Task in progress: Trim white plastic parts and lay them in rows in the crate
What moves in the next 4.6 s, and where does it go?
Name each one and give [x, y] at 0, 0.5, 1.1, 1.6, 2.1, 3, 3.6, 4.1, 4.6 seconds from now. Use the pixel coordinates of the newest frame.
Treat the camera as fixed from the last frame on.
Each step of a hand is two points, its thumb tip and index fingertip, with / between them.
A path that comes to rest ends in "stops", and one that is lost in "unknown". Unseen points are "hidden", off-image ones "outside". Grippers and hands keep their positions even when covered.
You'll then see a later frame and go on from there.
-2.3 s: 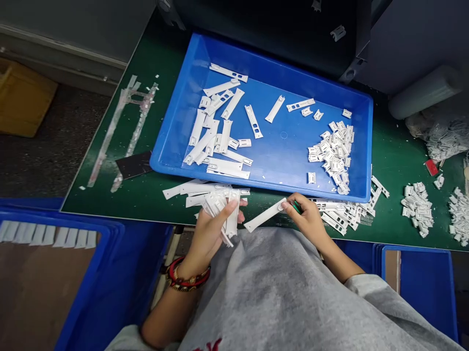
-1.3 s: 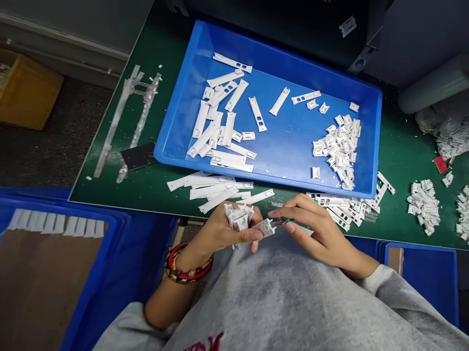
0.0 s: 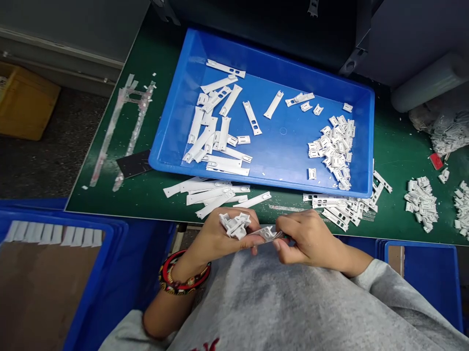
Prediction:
green craft knife: [284, 237] [287, 220] [285, 220] [284, 220] [290, 202] [278, 212] [282, 220] [279, 220] [322, 198]
bunch of white plastic strips: [234, 225] [237, 228] [244, 233] [245, 232] [224, 214] [231, 214] [234, 217] [231, 215] [233, 219]
white plastic strip: [267, 234] [267, 220] [267, 215] [265, 213] [264, 210] [264, 202] stops
white plastic strip: hidden hidden hidden hidden hidden [256, 221] [260, 227] [259, 226] [261, 234]
left hand: [270, 242]/[257, 244] [268, 226]/[261, 226] [265, 222]/[269, 213] [261, 221]/[265, 214] [244, 211]/[250, 201] [257, 217]/[255, 223] [262, 223]/[259, 227] [260, 223]/[255, 228] [262, 226]/[259, 233]
right hand: [272, 240]/[283, 245] [269, 227]/[264, 219] [272, 222]/[282, 228] [269, 220]/[274, 225] [278, 201]/[277, 202] [288, 214]/[271, 216] [276, 225]/[271, 230] [280, 222]/[261, 216] [282, 205]/[275, 198]

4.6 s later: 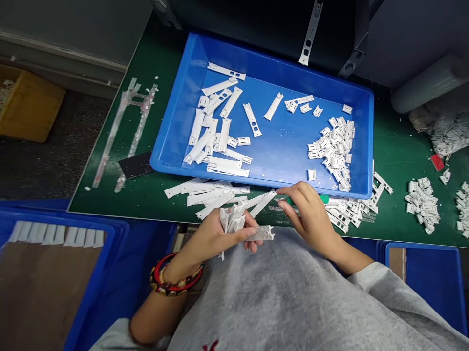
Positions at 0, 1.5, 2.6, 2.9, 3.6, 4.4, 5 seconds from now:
green craft knife: [321, 199] [311, 205] [288, 207] [282, 209] [295, 207] [282, 224] [282, 225]
bunch of white plastic strips: [232, 219] [233, 219] [233, 220] [238, 228] [238, 219] [225, 222] [229, 223]
white plastic strip: [260, 234] [261, 232] [270, 207] stops
left hand: [262, 226]/[258, 234] [261, 228]/[259, 236] [249, 208]/[249, 205] [256, 216]/[253, 213] [265, 226]/[255, 213] [255, 235]/[241, 224] [255, 238]/[243, 224]
right hand: [282, 205]/[275, 198] [273, 226]/[270, 229] [288, 210]/[282, 206] [277, 215]/[271, 208] [275, 210]/[273, 203] [283, 222]/[282, 231] [282, 226]/[282, 232]

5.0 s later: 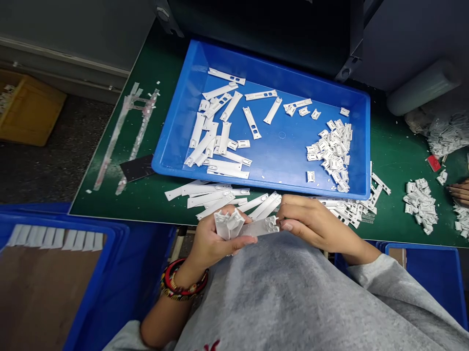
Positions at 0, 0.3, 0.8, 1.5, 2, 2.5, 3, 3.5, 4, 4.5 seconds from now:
green craft knife: [281, 225] [299, 198] [284, 212] [285, 225] [285, 232] [286, 232] [286, 210] [288, 216] [285, 217] [284, 220]
bunch of white plastic strips: [229, 224] [233, 226] [234, 226] [231, 224] [230, 224] [232, 222] [231, 226] [233, 224] [235, 227] [234, 233]
left hand: [255, 239]/[243, 226] [256, 240]/[247, 228] [254, 222]/[251, 236] [251, 225]/[250, 238] [253, 228]/[249, 240] [253, 224]/[249, 235] [258, 231]/[243, 232] [254, 226]/[251, 226] [252, 228]/[254, 230] [251, 230]/[254, 226]
right hand: [281, 226]/[281, 233] [293, 201]/[288, 201] [286, 204]/[284, 221] [269, 230]/[286, 233] [269, 235]/[288, 241] [268, 239]/[283, 240] [266, 222]/[265, 209] [273, 220]/[280, 225] [271, 222]/[286, 227] [271, 222]/[283, 228]

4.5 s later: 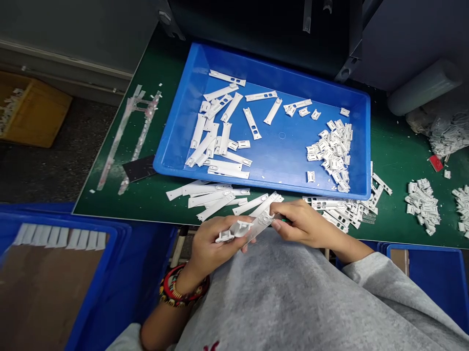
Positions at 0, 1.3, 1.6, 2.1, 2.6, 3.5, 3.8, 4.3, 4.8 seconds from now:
green craft knife: [283, 219] [289, 211] [279, 219] [289, 200] [288, 222] [287, 220] [286, 221] [284, 219] [284, 201]
bunch of white plastic strips: [233, 232] [243, 222] [239, 225] [246, 227] [244, 229] [243, 228] [243, 227] [244, 228] [232, 202]
left hand: [249, 229]/[253, 225] [253, 223]/[259, 209] [251, 224]/[257, 209] [257, 226]/[264, 232] [260, 228]/[264, 238] [259, 227]/[266, 212] [258, 226]/[264, 210] [259, 227]/[263, 212] [239, 202]/[238, 214]
right hand: [269, 222]/[282, 227] [278, 215]/[266, 211] [280, 220]/[261, 219] [285, 205]/[271, 193] [273, 224]/[277, 229] [268, 222]/[279, 226] [270, 220]/[280, 227] [267, 221]/[269, 216] [274, 198]/[271, 201]

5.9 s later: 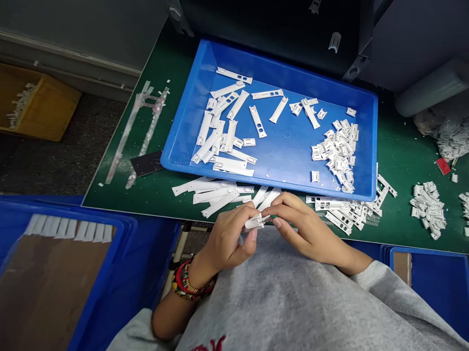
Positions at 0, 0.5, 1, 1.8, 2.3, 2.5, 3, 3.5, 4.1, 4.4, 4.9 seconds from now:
green craft knife: [271, 220] [272, 221] [289, 203] [278, 227] [279, 227] [281, 234] [284, 227] [284, 227] [311, 210] [311, 212] [307, 216]
bunch of white plastic strips: [254, 222] [254, 222] [256, 228] [260, 223] [261, 218] [252, 211] [263, 229] [253, 214] [269, 198] [277, 201] [275, 218]
left hand: [255, 227]/[258, 230] [255, 225]/[259, 228] [256, 232]/[261, 236] [262, 229]/[267, 225] [263, 221]/[266, 212] [257, 216]/[263, 213] [262, 226]/[256, 252] [262, 217]/[252, 228] [268, 205]/[265, 198] [261, 204]/[268, 199] [272, 213]/[276, 199]
right hand: [273, 222]/[254, 221] [274, 223]/[257, 223] [283, 206]/[274, 200] [263, 232]/[276, 238] [264, 232]/[280, 242] [265, 240]/[286, 245] [269, 230]/[286, 235] [272, 231]/[281, 234] [284, 222]/[286, 202] [291, 219]/[289, 204] [267, 234]/[272, 199]

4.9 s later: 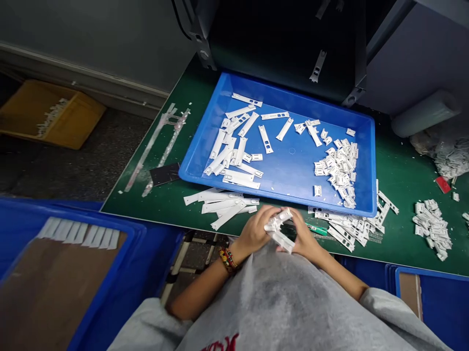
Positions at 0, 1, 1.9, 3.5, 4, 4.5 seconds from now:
bunch of white plastic strips: [279, 230] [279, 232] [278, 224] hidden [254, 222] [156, 299]
pile of long white plastic strips: [221, 205] [225, 204] [252, 228] hidden hidden hidden
left hand: [277, 225]/[281, 211] [232, 212]/[213, 189] [266, 224]/[262, 221] unknown
right hand: [272, 246]/[277, 211] [266, 226]/[270, 225] [254, 239]/[268, 216] unknown

